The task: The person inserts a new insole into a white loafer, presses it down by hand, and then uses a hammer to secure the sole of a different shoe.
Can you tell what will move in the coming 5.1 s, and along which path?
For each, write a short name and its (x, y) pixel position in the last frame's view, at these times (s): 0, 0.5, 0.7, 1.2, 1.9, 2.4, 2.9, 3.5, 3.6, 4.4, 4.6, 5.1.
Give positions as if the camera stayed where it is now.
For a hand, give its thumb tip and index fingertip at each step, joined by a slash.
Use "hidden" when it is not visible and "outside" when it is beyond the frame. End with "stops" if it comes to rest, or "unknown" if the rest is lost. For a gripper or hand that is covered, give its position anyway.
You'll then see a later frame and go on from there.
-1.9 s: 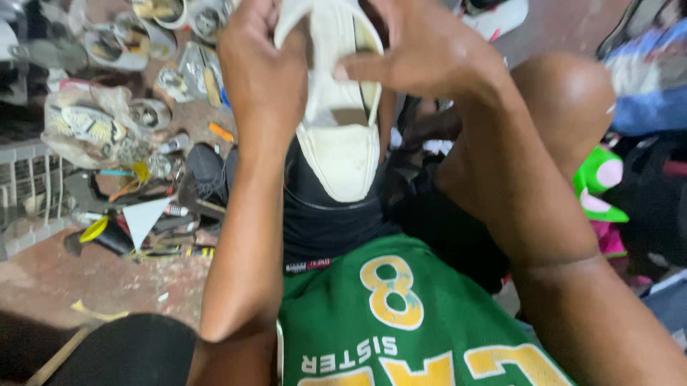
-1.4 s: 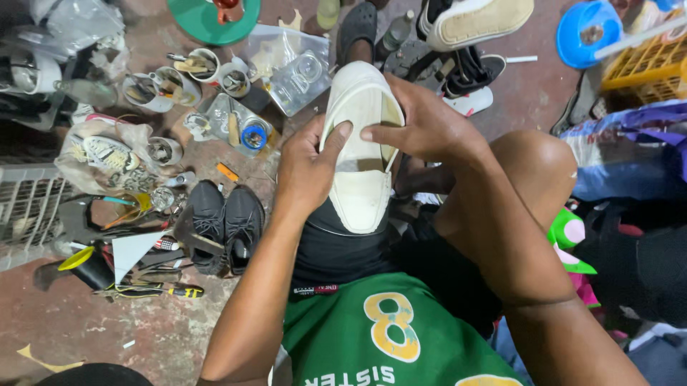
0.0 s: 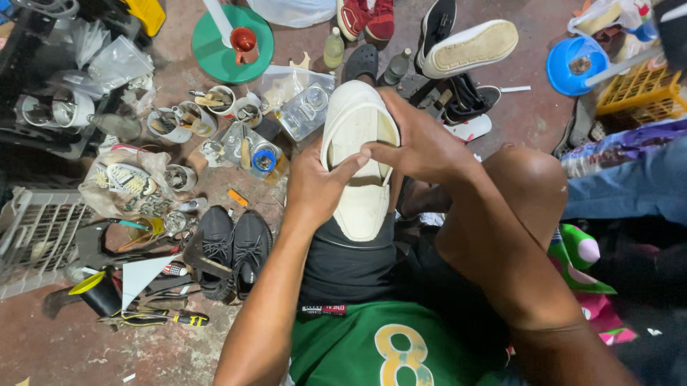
white loafer with tan sole: (360, 161) (366, 180) (363, 180) (360, 173) (377, 126) (343, 99) (406, 170) (398, 163) (402, 167) (412, 180) (413, 177) (421, 82)
left hand: (364, 160)/(356, 139) (365, 166)/(364, 147) (363, 152)/(367, 139) (368, 155)/(381, 142) (354, 117)/(353, 50) (328, 92)/(335, 82) (393, 163)/(383, 144) (451, 226)/(424, 131) (450, 228)/(429, 137) (458, 234)/(431, 147) (454, 221)/(426, 147) (432, 177)/(421, 138)
right hand: (370, 147)/(367, 100) (422, 130)/(374, 102) (417, 108)/(385, 125) (419, 140)/(388, 164) (433, 140)/(391, 140) (385, 173)/(367, 129) (460, 110)/(408, 92) (433, 122)/(391, 102) (442, 122)/(393, 101) (442, 103)/(387, 98) (459, 96)/(398, 83) (436, 122)/(383, 129)

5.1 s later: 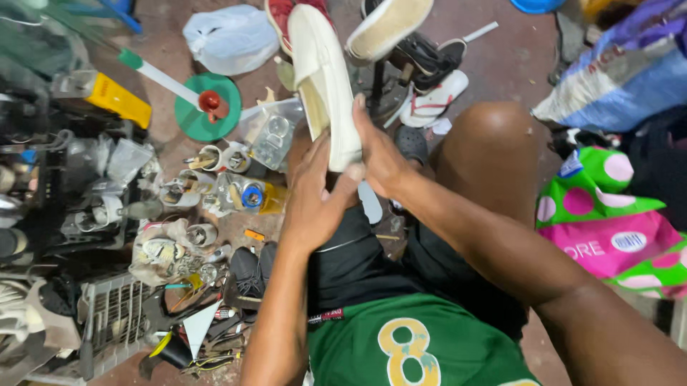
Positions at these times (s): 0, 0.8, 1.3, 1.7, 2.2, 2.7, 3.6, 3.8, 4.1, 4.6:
white loafer with tan sole: (325, 88) (323, 89) (468, 56) (534, 36) (498, 58) (494, 18) (481, 18) (451, 31) (417, 25) hidden
white loafer with tan sole: (391, 24) (391, 24) (391, 24) (391, 24) (435, 8) (447, 2) (384, 12) (375, 13) (354, 29) hidden
left hand: (355, 169)/(339, 136) (388, 177)/(376, 167) (365, 113)/(347, 82) (393, 76)/(372, 4) (416, 41)/(397, 10) (443, 14)/outside unknown
right hand: (364, 116)/(322, 139) (388, 100)/(337, 114) (530, 30)/(455, 36) (590, 36)/(517, 43) (521, 48)/(488, 61) outside/(481, 14) outside/(474, 19) (450, 11)/(467, 21) (382, 76)/(404, 26) outside/(452, 10)

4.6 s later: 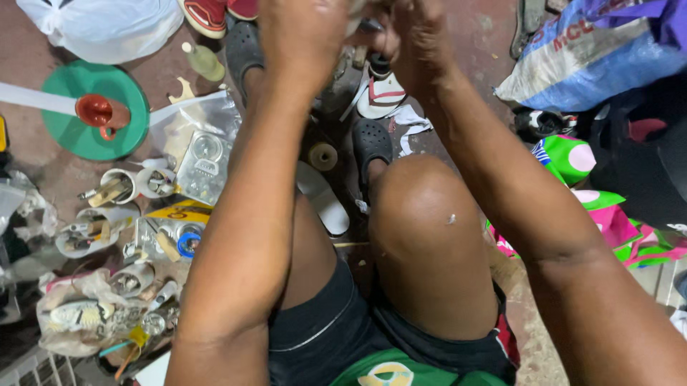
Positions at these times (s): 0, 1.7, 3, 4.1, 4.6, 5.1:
white loafer with tan sole: hidden (322, 19) (321, 29) (316, 34) (317, 29) (327, 5)
claw hammer with wooden handle: hidden hidden outside (342, 16) (342, 22) (317, 57)
left hand: outside (308, 65)/(289, 42) (322, 76)/(277, 28) (317, 90)/(279, 62) (320, 80)/(291, 65) (321, 71)/(305, 61)

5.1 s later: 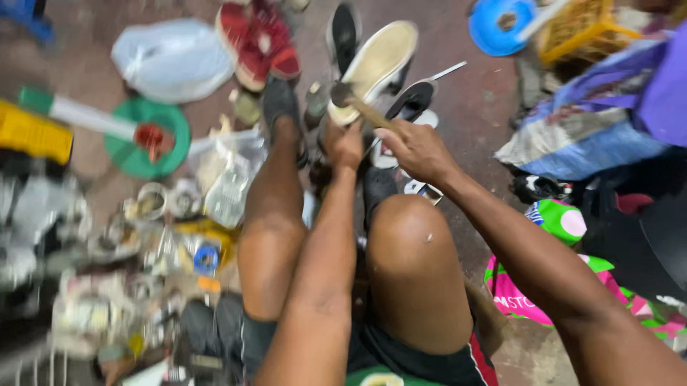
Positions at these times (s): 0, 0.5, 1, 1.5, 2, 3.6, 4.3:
white loafer with tan sole: (374, 70) (378, 70) (375, 63) (367, 75) (355, 75) outside hidden
claw hammer with wooden handle: (365, 110) (378, 78) (390, 93) (397, 78) (474, 168) (455, 263) (471, 239)
left hand: (361, 120)/(348, 111) (368, 112)/(349, 101) (351, 111)/(344, 103) (319, 109)/(325, 104) (335, 93)/(315, 95) outside (298, 289)/(243, 241)
right hand: (378, 131)/(384, 138) (398, 106)/(400, 127) (407, 115)/(408, 127) (405, 112)/(404, 129) (479, 187)/(471, 210) (453, 274)/(449, 287) (473, 234)/(456, 252)

